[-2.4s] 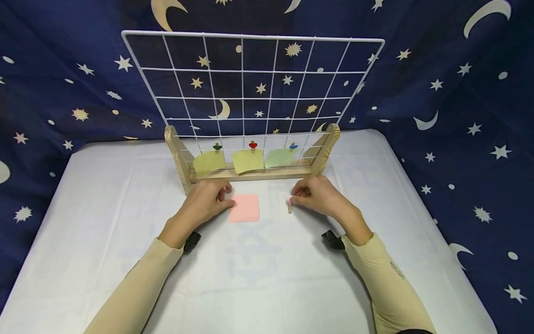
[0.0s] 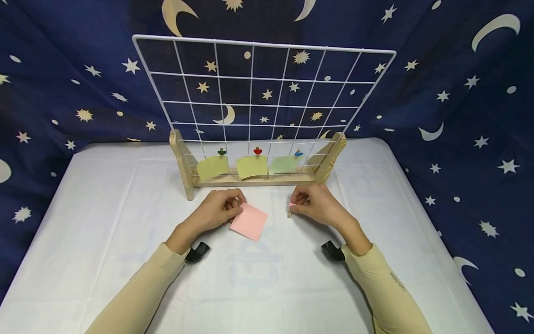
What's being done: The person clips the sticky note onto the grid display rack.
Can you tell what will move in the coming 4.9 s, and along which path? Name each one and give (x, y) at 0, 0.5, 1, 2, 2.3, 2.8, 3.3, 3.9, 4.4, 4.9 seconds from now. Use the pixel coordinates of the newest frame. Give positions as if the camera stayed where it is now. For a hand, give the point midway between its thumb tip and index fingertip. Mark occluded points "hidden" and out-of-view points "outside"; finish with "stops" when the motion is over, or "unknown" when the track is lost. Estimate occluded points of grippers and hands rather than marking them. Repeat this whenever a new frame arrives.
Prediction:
pink sticky note: (249, 221) (251, 227) (251, 226) (251, 226) (252, 218) (254, 190) (254, 169) (245, 147) (241, 136) (237, 133)
small wooden clothespin with pink decoration: (290, 210) (289, 212) (289, 214) (287, 217) (286, 207) (283, 177) (277, 148) (263, 129) (262, 124) (259, 124)
left hand: (251, 209) (253, 215) (252, 214) (252, 213) (251, 206) (250, 183) (248, 161) (237, 138) (232, 127) (229, 125)
right hand: (301, 208) (296, 207) (297, 213) (296, 216) (296, 206) (295, 174) (292, 144) (279, 124) (278, 120) (275, 121)

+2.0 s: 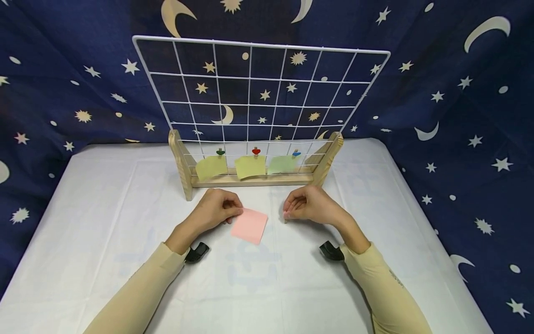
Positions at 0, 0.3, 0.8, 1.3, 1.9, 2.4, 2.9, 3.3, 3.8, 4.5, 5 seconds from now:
pink sticky note: (249, 225) (251, 218) (253, 189) (253, 168) (244, 146) (239, 135) stops
small wooden clothespin with pink decoration: (285, 216) (284, 206) (281, 176) (275, 147) (261, 128) (259, 123) stops
left hand: (251, 212) (250, 206) (248, 183) (246, 160) (236, 137) (230, 126) (227, 124) (227, 123) (226, 123) (221, 120) (221, 136)
right hand: (294, 215) (294, 205) (292, 173) (289, 143) (277, 124) (275, 119) (273, 121) (269, 119) (270, 119) (276, 117) (275, 125)

